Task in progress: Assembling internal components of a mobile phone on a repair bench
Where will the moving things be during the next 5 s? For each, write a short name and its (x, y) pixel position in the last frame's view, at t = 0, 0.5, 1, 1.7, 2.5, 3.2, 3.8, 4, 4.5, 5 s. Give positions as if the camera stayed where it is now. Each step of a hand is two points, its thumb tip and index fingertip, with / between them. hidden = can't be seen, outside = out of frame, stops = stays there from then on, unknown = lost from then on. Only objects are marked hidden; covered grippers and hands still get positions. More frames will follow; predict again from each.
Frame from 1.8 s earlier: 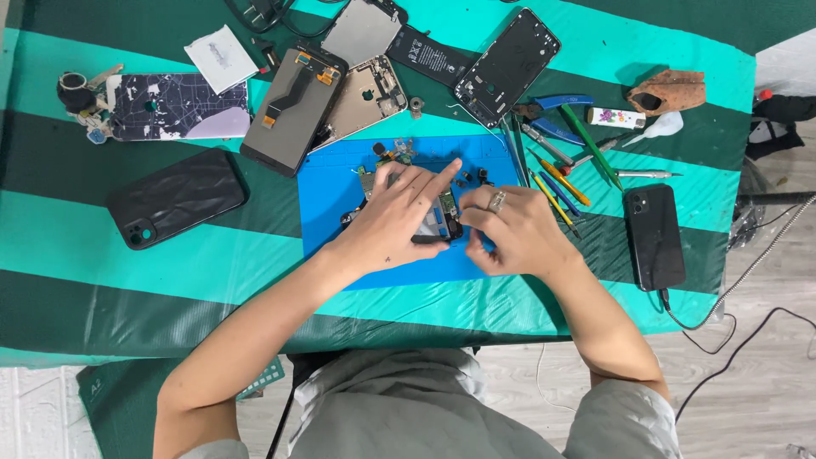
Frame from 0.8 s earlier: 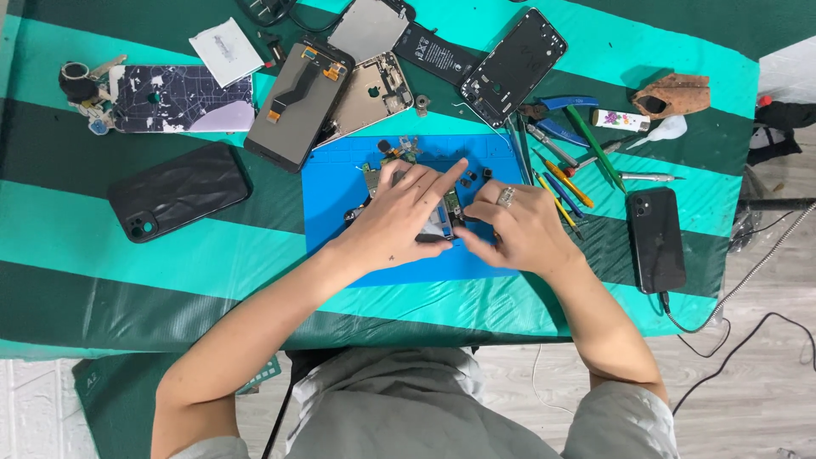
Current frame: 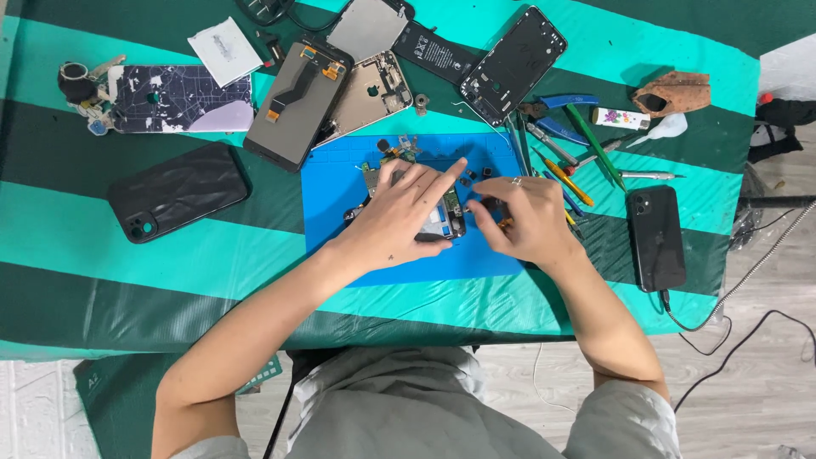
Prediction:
black precision screwdriver: (493, 208) (498, 202) (509, 184) (516, 155) (523, 188) (499, 231) (496, 228) (496, 229) hidden hidden
left hand: (449, 242)/(463, 162) (448, 243)/(463, 162) (447, 245)/(462, 155) (449, 242)/(463, 141) (451, 241)/(462, 141) (458, 240)/(467, 202) (457, 235)/(451, 213) (459, 235)/(448, 222) stops
right hand: (472, 199)/(471, 183) (475, 192)/(476, 175) (488, 174)/(502, 160) (495, 152)/(511, 151) (519, 170)/(519, 161) (474, 210)/(466, 224) (475, 211)/(467, 223) (475, 211)/(468, 223) (459, 218)/(460, 222) (454, 230)/(472, 226)

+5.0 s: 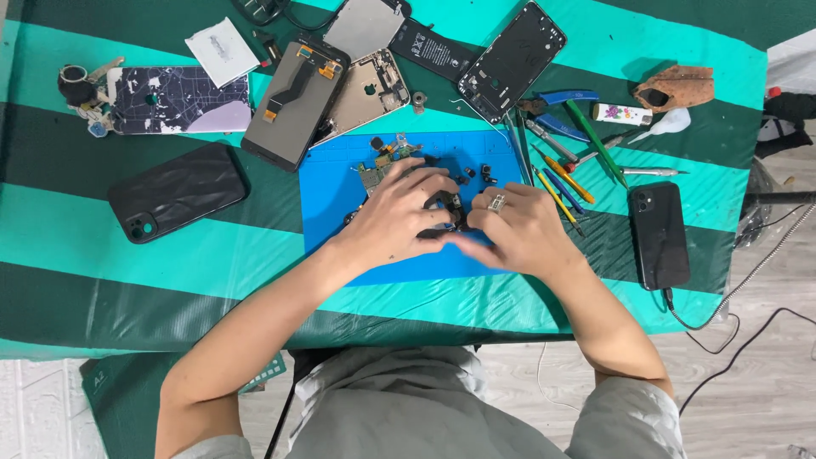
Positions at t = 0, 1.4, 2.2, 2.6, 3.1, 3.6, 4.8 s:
black precision screwdriver: hidden hidden (488, 223) (499, 210) (509, 153) stops
left hand: (455, 233)/(443, 223) (453, 234)/(443, 223) (453, 232)/(442, 223) (453, 234)/(444, 222) (449, 237)/(450, 136) (449, 239)/(458, 132) (449, 237)/(461, 134)
right hand: (450, 229)/(469, 225) (466, 235)/(452, 216) (469, 218)/(458, 204) (478, 196)/(472, 179) (503, 148)/(510, 148) (506, 143)/(512, 142) (507, 141)/(512, 140)

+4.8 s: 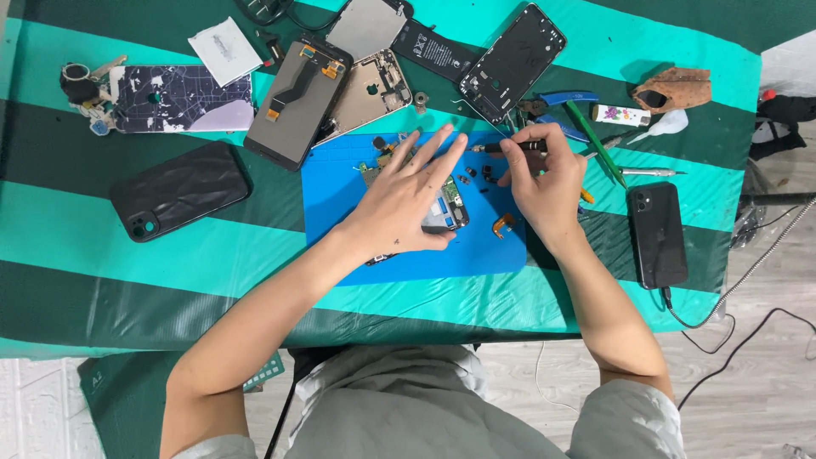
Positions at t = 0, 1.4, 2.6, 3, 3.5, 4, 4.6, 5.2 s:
phone chassis with silver midplate: (412, 219) (411, 221) (394, 225) (391, 222) (391, 220) (392, 219) (391, 223) (389, 226)
black precision screwdriver: (513, 147) (524, 181) (492, 212) (487, 212) (474, 224) stops
small green circuit board: (451, 193) (451, 193) hidden hidden (437, 200) (439, 201) (443, 204) (465, 187)
small black speaker module: (460, 215) (460, 215) (447, 226) stops
left hand: (451, 236)/(464, 134) (453, 240)/(472, 169) (436, 236)/(434, 214) (440, 231)/(434, 207) (447, 236)/(433, 184) (440, 238)/(442, 186) (440, 238)/(446, 190) (439, 233)/(432, 215)
right hand: (509, 141)/(514, 140) (530, 160)/(520, 146) (489, 207)/(475, 202) (475, 194)/(482, 198) (456, 201)/(465, 202) (465, 198)/(457, 191) (456, 198)/(451, 200) (475, 176)/(477, 177)

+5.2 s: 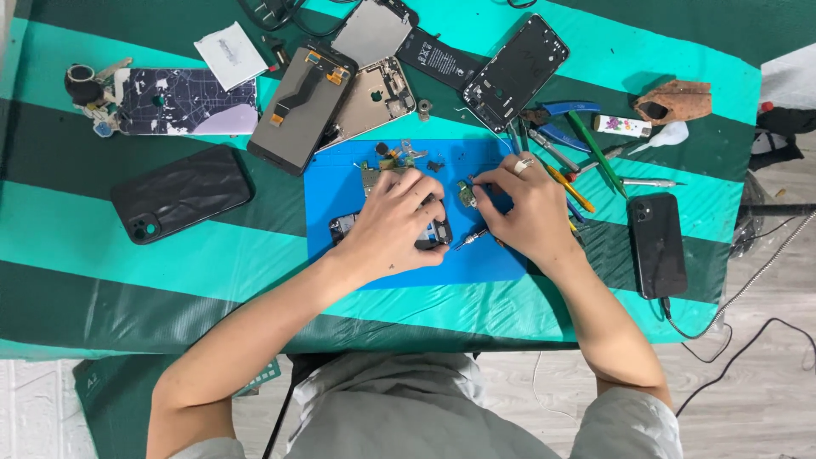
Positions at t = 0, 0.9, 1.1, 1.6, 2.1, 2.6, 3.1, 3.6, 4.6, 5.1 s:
phone chassis with silver midplate: (390, 232) (390, 233) (391, 230) (391, 225) (391, 228) (416, 209) (440, 144) (426, 156) (383, 251) (386, 249)
small black speaker module: (442, 232) (442, 232) (446, 230) (463, 222) stops
left hand: (440, 240)/(433, 222) (447, 242)/(438, 224) (450, 238)/(443, 221) (431, 255)/(443, 184) (418, 259)/(442, 181) (427, 245)/(451, 168) (413, 185)/(404, 160) (388, 163)/(400, 158) (388, 219)/(412, 216) (396, 192)/(402, 179)
right hand: (477, 184)/(479, 185) (480, 183)/(477, 180) (469, 213)/(458, 198) (477, 220)/(466, 196) (467, 220)/(468, 206) (445, 234)/(453, 189) (471, 202)/(524, 159) (446, 223)/(460, 208) (516, 168)/(516, 167) (514, 170)/(513, 166)

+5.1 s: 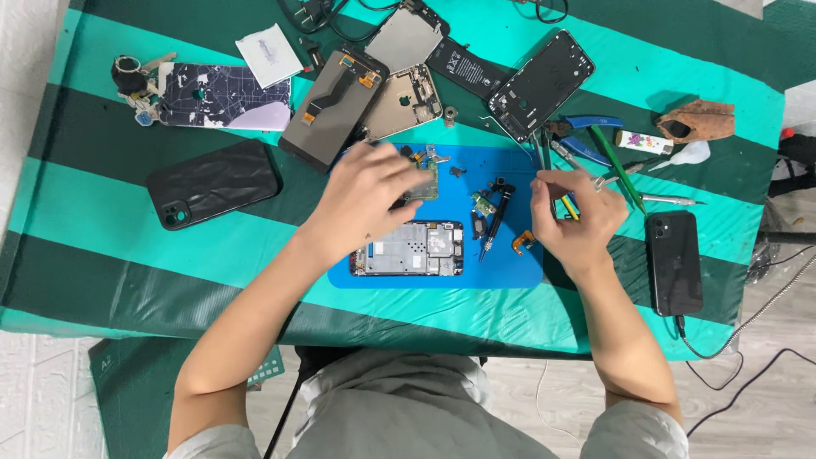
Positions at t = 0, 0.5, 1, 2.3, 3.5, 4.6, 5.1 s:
phone chassis with silver midplate: (407, 249) (407, 249) (407, 249) (408, 215) (438, 196) (426, 193) (413, 238)
phone motherboard: (418, 184) (421, 188) (460, 217) (470, 214) (477, 196) (500, 198) (501, 193)
left hand: (420, 195)/(426, 182) (418, 202)/(440, 141) (448, 225)/(461, 164) (432, 244)/(442, 186) (437, 216)/(464, 184) (437, 217)/(458, 167) (429, 269)/(449, 193)
right hand: (537, 179)/(537, 175) (534, 185)/(529, 184) (451, 256)/(485, 192) (469, 247)/(481, 184) (477, 224)/(491, 164) (488, 227)/(519, 174) (491, 224)/(517, 166)

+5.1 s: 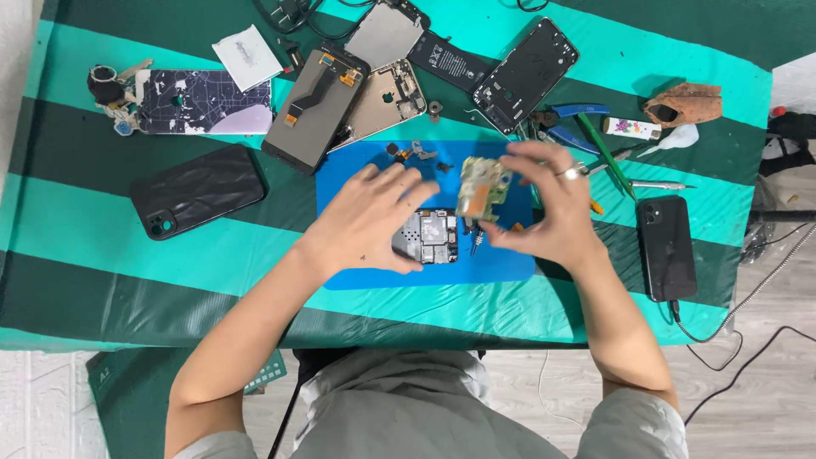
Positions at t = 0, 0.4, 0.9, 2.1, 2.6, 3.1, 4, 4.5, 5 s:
phone motherboard: (483, 189) (454, 209) (433, 171) (444, 179) (446, 185) (442, 197) (443, 209) stops
tiny black camera module: hidden hidden (493, 179) (512, 174) (501, 176) (477, 186) (472, 193) (462, 197) (459, 197)
left hand: (420, 266)/(436, 189) (441, 234)/(462, 180) (438, 206)/(421, 137) (423, 185)/(451, 165) (437, 194)/(452, 162) (438, 199)/(446, 178) (446, 215)/(443, 188) (454, 214)/(449, 196) (446, 204)/(442, 194)
right hand: (479, 219)/(502, 160) (455, 237)/(466, 178) (502, 183)/(493, 171) (516, 174)/(518, 158) (501, 185)/(512, 158) (487, 190)/(499, 173) (467, 208)/(480, 215) (465, 215)/(469, 217) (471, 214)/(458, 221)

